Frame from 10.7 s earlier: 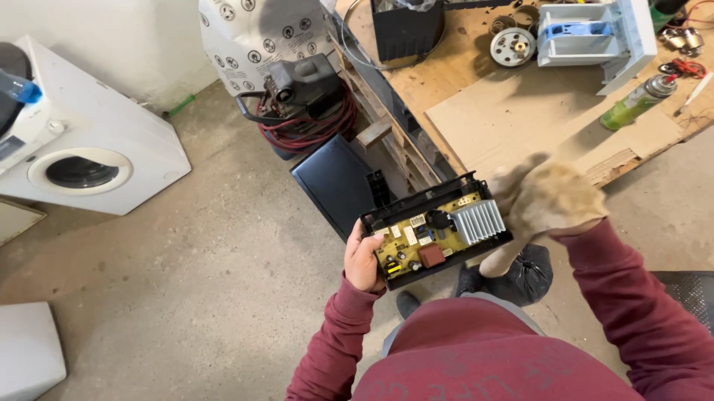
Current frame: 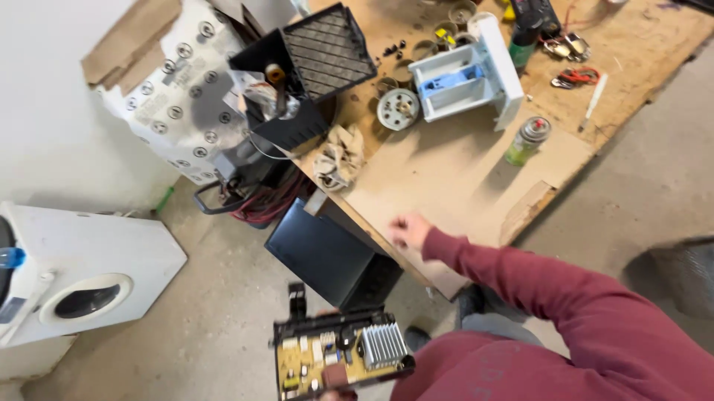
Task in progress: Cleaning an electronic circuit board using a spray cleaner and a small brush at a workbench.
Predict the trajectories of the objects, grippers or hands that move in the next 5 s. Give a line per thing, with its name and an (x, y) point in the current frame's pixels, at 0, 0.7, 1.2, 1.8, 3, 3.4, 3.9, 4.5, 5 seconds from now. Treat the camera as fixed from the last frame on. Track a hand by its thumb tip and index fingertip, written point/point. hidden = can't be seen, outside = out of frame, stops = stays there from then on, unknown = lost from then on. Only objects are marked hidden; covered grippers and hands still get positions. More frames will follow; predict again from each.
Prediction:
circuit board in black plastic housing: hidden (398, 224) (420, 190) (428, 180) stops
green spray can with red nozzle: (527, 141) (527, 141) (527, 141) (527, 141) (492, 182) (521, 154) (504, 130) stops
right hand: (389, 229)/(389, 229) (471, 206)/(468, 189) (479, 210)/(480, 209) (523, 188)/(522, 193) (509, 169)/(477, 162) (512, 169)/(532, 147) (505, 168)/(537, 143) (474, 214)/(477, 207) (482, 222)/(484, 205)

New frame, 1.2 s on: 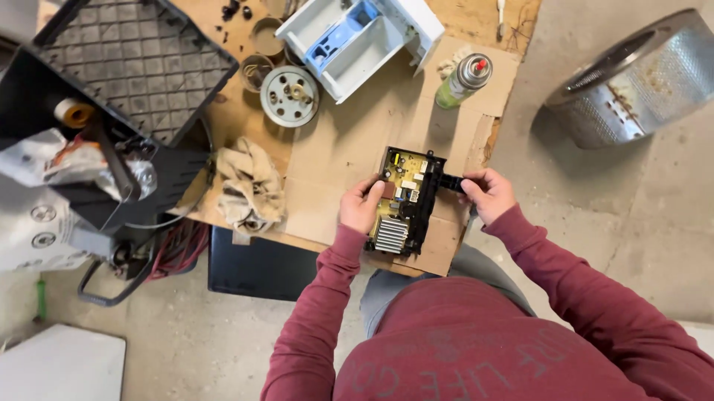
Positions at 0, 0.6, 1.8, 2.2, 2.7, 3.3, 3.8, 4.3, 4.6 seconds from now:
circuit board in black plastic housing: (403, 203) (409, 189) stops
green spray can with red nozzle: (462, 81) (462, 81) (517, 195) (507, 119) (484, 103) stops
left hand: (380, 185)/(378, 175) (360, 168)/(341, 148) (360, 165)/(340, 150) (363, 166)/(343, 150) (365, 166)/(345, 149) (364, 166)/(344, 149) (364, 169)/(344, 152) (420, 224)/(429, 213) (487, 262)/(490, 247)
right hand: (465, 183)/(464, 180) (495, 133)/(494, 138) (528, 168)/(469, 157) (500, 138)/(510, 100) (497, 144)/(525, 102) (477, 206)/(480, 199) (509, 231)/(498, 205) (497, 248)/(481, 220) (490, 260)/(479, 238)

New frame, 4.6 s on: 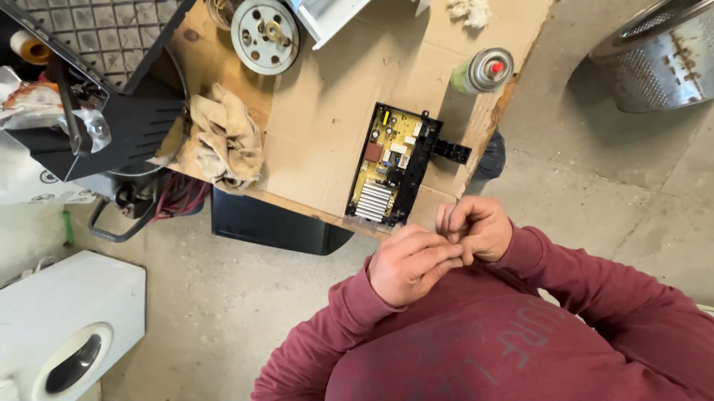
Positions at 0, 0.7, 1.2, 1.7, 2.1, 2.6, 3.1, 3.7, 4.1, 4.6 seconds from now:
left hand: (455, 263)/(458, 250) (468, 277)/(471, 270) (474, 286)/(481, 281) (483, 295)/(491, 290) (490, 297)/(487, 292) (486, 295)/(492, 287) (491, 294)/(483, 288) (491, 289)/(492, 288) (458, 260)/(458, 255) (443, 255)/(453, 247)
right hand: (465, 256)/(459, 229) (477, 276)/(466, 246) (476, 277)/(469, 253) (480, 279)/(473, 262) (488, 278)/(471, 261) (482, 278)/(471, 259) (495, 277)/(472, 257) (488, 274)/(472, 258) (489, 267)/(468, 250) (501, 277)/(479, 260)

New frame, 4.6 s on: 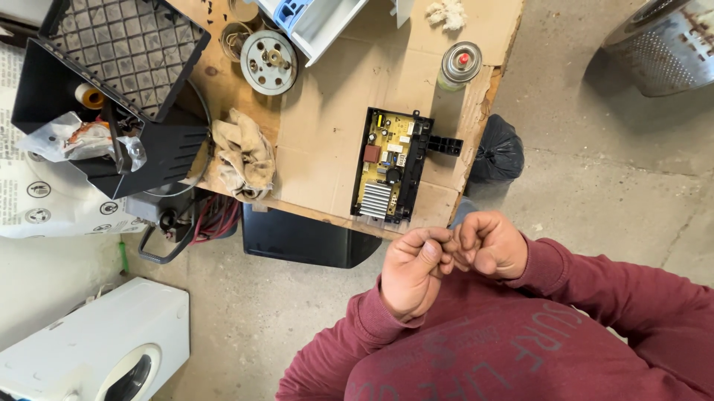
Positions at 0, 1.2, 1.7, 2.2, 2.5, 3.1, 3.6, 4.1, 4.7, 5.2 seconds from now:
stained beige rag: (243, 155) (243, 155) (243, 155) (243, 155) (243, 155) (238, 142) (382, 330) (559, 336) (421, 320) (286, 147)
left hand: (435, 243)/(443, 235) (366, 251)/(407, 251) (361, 250)/(414, 250) (351, 252)/(407, 250) (323, 223)/(313, 200) (200, 160)/(197, 160) (474, 358)/(494, 361) (512, 341)/(526, 336) (373, 298)/(388, 290) (279, 152)/(257, 129)
right hand: (490, 260)/(472, 248) (511, 253)/(494, 237) (435, 264)/(435, 250) (408, 263)/(408, 258) (468, 226)/(462, 224) (607, 285)/(617, 278) (496, 358)/(493, 325) (554, 333)/(556, 326) (482, 315)/(462, 287) (476, 210)/(468, 201)

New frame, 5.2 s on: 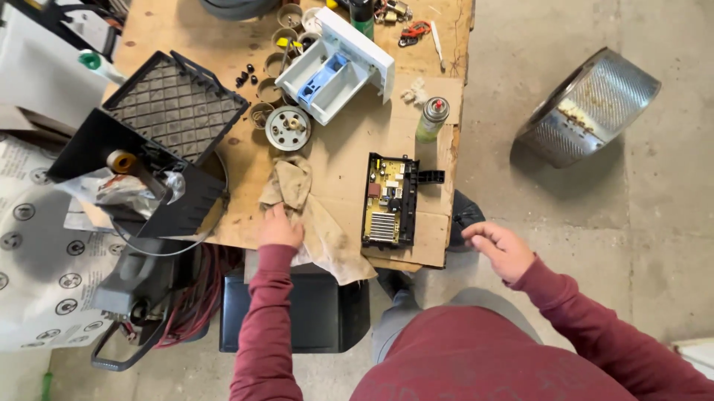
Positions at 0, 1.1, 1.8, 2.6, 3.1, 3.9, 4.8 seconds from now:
green spray can with red nozzle: (431, 119) (431, 119) (431, 119) (432, 192) (428, 214) (448, 220) (451, 206)
left hand: (300, 223)/(281, 205) (390, 266)/(364, 234) (401, 268)/(373, 235) (399, 264)/(366, 234) (400, 265)/(368, 235) (381, 262)/(359, 239) (384, 256)/(361, 238)
right hand: (475, 242)/(466, 238) (434, 204)/(441, 185) (437, 201)/(463, 174) (470, 232)/(468, 203) (463, 252)/(440, 236) (465, 274)/(448, 237) (458, 250)/(429, 240)

